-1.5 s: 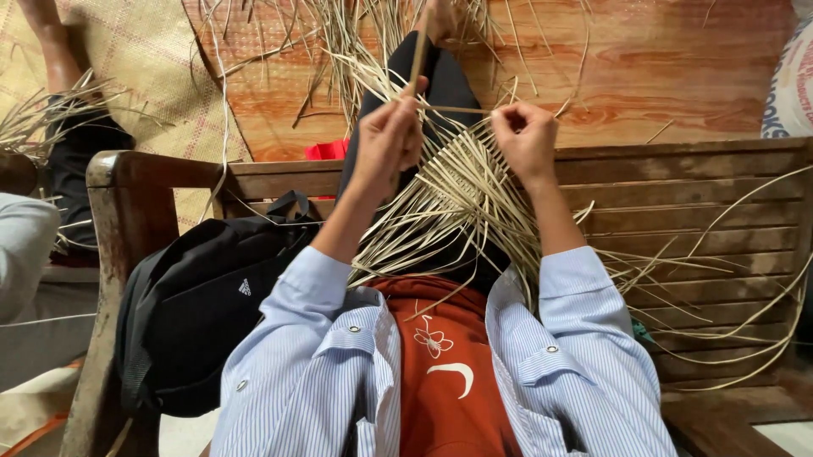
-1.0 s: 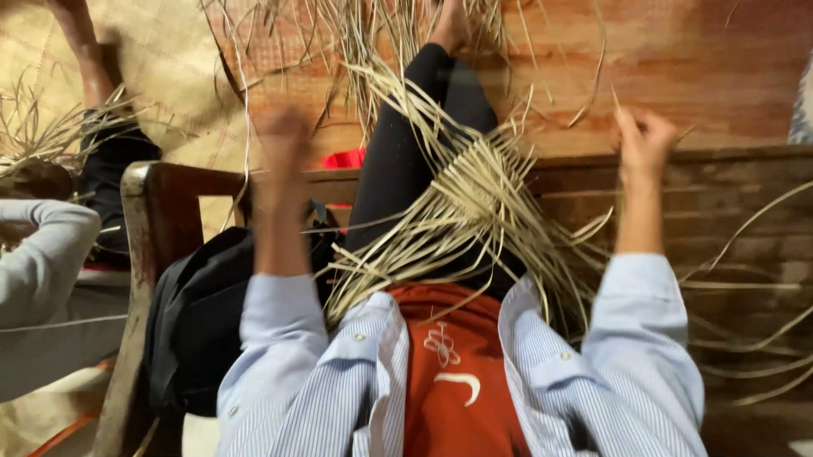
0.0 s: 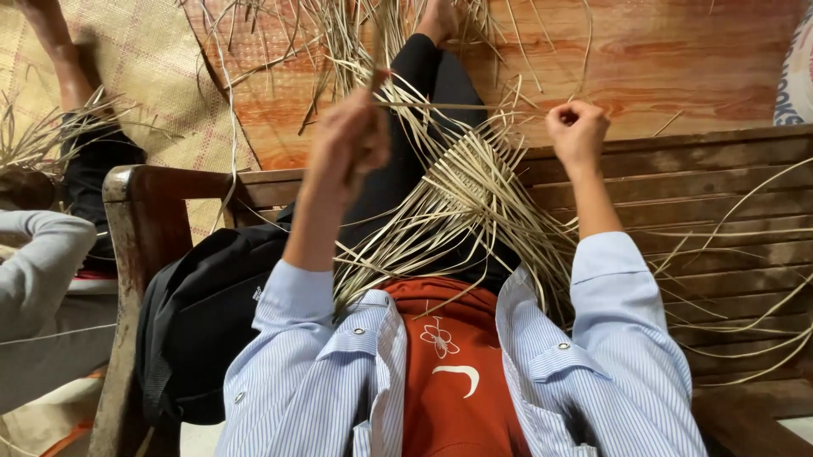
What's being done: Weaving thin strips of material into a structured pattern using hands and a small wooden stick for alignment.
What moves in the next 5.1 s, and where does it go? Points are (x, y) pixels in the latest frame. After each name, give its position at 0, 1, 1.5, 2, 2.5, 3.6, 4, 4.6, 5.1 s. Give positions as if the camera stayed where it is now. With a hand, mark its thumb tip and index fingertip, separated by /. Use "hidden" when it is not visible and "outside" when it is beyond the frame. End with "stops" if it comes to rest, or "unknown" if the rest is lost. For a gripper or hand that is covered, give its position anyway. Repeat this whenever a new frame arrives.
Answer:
flat wooden stick: (377, 79) (338, 85) (471, 98) (306, 95) (466, 91) (449, 107) (556, 123) (494, 37) (507, 102)
long thin straw strip: (451, 107) (447, 126) (429, 131) (454, 106) (428, 121) outside (608, 88) (509, 94) (449, 135)
left hand: (372, 98)/(387, 76) (348, 87)/(365, 103) (464, 141)/(461, 112) (329, 94)/(336, 94) (461, 123)/(469, 119) (425, 146)/(436, 146) (523, 154)/(536, 139) (493, 95)/(499, 79) (512, 149)/(494, 95)
right hand: (557, 110)/(550, 114) (481, 140)/(482, 144) (485, 126)/(482, 127) (540, 120)/(536, 120) (482, 131)/(482, 130) outside (655, 80)/(641, 94) (544, 100)/(541, 101) (525, 90)/(509, 111)

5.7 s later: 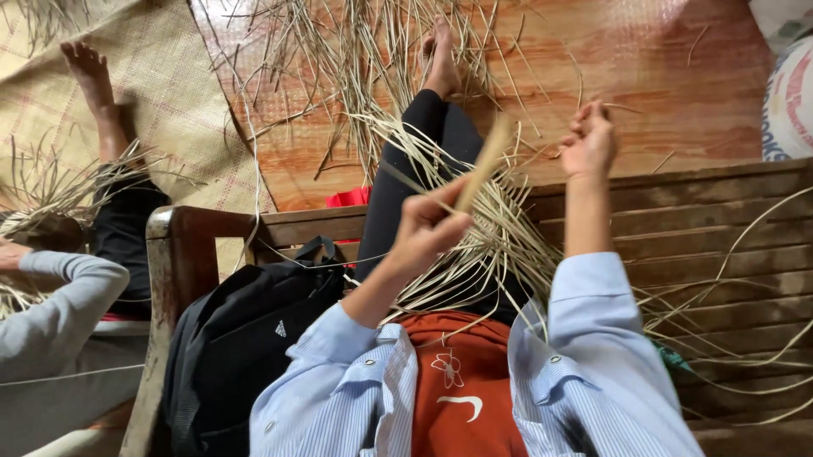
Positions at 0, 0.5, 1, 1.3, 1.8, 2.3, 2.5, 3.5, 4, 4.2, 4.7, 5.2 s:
flat wooden stick: (479, 175) (267, 129) (472, 150) (480, 91) (412, 101) (168, 131) (496, 130) (517, 153) (90, 273) (481, 186) (495, 129) (506, 116)
long thin straw strip: (426, 194) (451, 148) (443, 71) (440, 124) (518, 135) (637, 156) (618, 160) (547, 176) (671, 185) (633, 79) (466, 116) (465, 96)
left hand: (476, 219)/(477, 176) (276, 172)/(300, 122) (459, 172)/(456, 154) (481, 122)/(482, 108) (401, 108)/(428, 103) (197, 142)/(216, 131) (469, 170)/(464, 137) (494, 195)/(503, 172) (89, 312)/(102, 260) (455, 211)/(462, 179) (490, 165)/(480, 136) (495, 156)/(487, 115)
right hand: (602, 98)/(592, 109) (672, 111)/(658, 115) (554, 95)/(557, 91) (487, 125)/(490, 134) (632, 144)/(645, 161) (710, 163)/(721, 170) (574, 156)/(581, 159) (577, 136)/(576, 140) (698, 192)/(729, 198) (640, 116)/(647, 129) (489, 174)/(486, 168) (499, 169)/(492, 164)

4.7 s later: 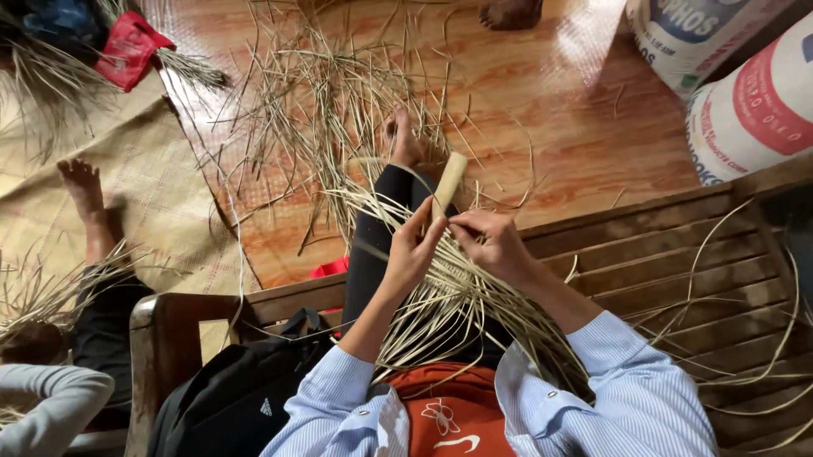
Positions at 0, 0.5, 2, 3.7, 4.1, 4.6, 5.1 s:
flat wooden stick: (446, 188) (452, 177) (441, 205) (267, 232) (306, 248) (317, 266) (317, 266)
long thin straw strip: (419, 180) (414, 165) hidden (501, 142) (422, 168) (402, 184) (416, 190)
left hand: (446, 219)/(436, 196) (449, 211)/(436, 178) (418, 232)/(433, 219) (274, 253)/(268, 244) (337, 233)/(334, 230) (356, 200)/(368, 208) (154, 245)/(158, 233)
right hand: (447, 226)/(443, 221) (455, 221)/(448, 217) (737, 101)/(720, 93) (561, 151)/(562, 152) (448, 175)/(446, 177) (461, 157)/(459, 162) (613, 143)/(615, 147)

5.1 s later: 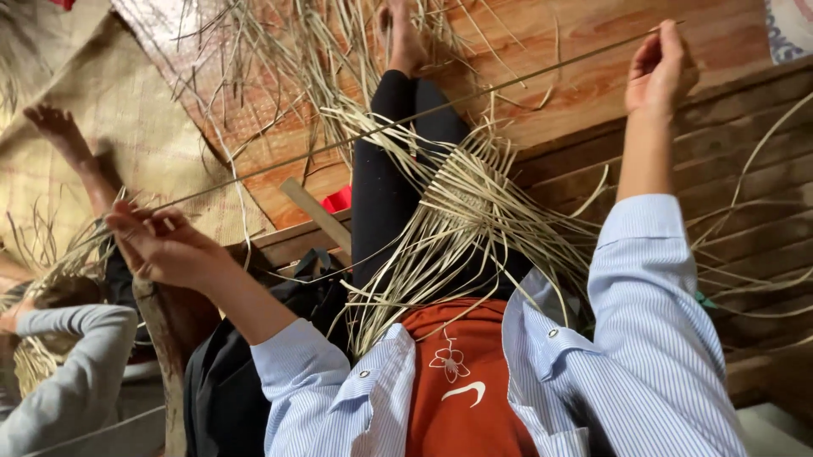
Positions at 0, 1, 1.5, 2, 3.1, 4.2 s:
long thin straw strip: (406, 119) (420, 96) (430, 103) (437, 117) (409, 139) (606, 126)
left hand: (111, 225)/(115, 208) (376, 169)/(384, 167) (376, 188)/(383, 187) (379, 193)/(387, 193) (417, 143)/(419, 139) (429, 371)/(446, 363)
right hand: (664, 23)/(665, 28) (488, 71)/(484, 36) (506, 36)/(513, 26) (507, 47)/(498, 38) (415, 128)/(412, 127) (704, 12)/(700, 20)

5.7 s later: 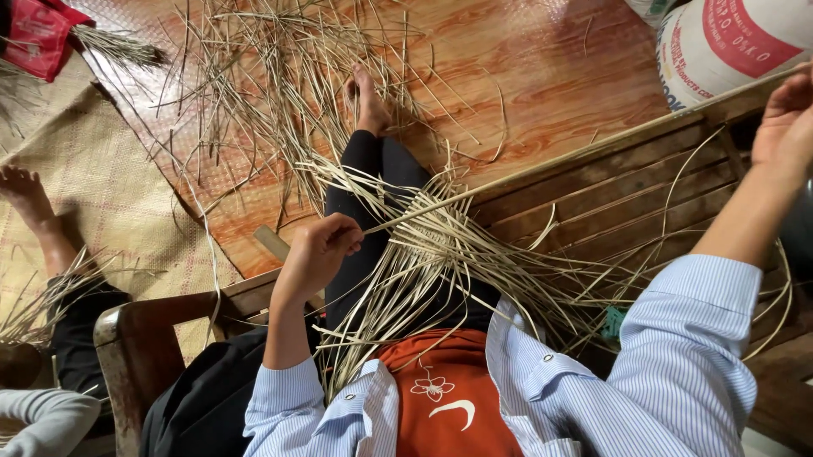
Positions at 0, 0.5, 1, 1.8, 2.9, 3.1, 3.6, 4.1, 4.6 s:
long thin straw strip: (559, 161) (574, 158) (529, 135) (399, 176) (396, 178) (386, 190) (462, 172) (429, 176) hidden
left hand: (356, 233)/(360, 238) (368, 238)/(371, 238) (338, 214)/(332, 213) (403, 212)/(404, 195) (231, 242)/(208, 247) (381, 201)/(376, 191) (406, 165)/(392, 171) (414, 186)/(417, 187) (414, 187)/(416, 188)

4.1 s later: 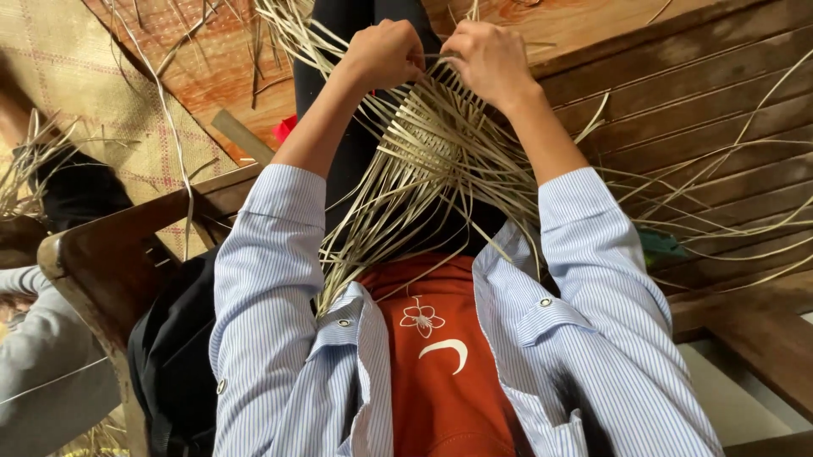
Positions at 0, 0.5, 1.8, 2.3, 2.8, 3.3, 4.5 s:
partly woven straw piece: (432, 133) (429, 136) (410, 152) (407, 151) (424, 138) (425, 137) (412, 140)
left hand: (413, 71)/(417, 73) (413, 74)/(416, 75) (405, 79)/(391, 56) (408, 47)/(377, 8) (431, 58)/(407, 67) (442, 80)/(429, 67) (425, 92)/(427, 55)
right hand: (448, 63)/(444, 53) (447, 76)/(443, 74) (418, 111)/(420, 85) (413, 102)/(402, 86) (461, 80)/(461, 73) (470, 97)/(467, 91) (448, 101)/(441, 96)

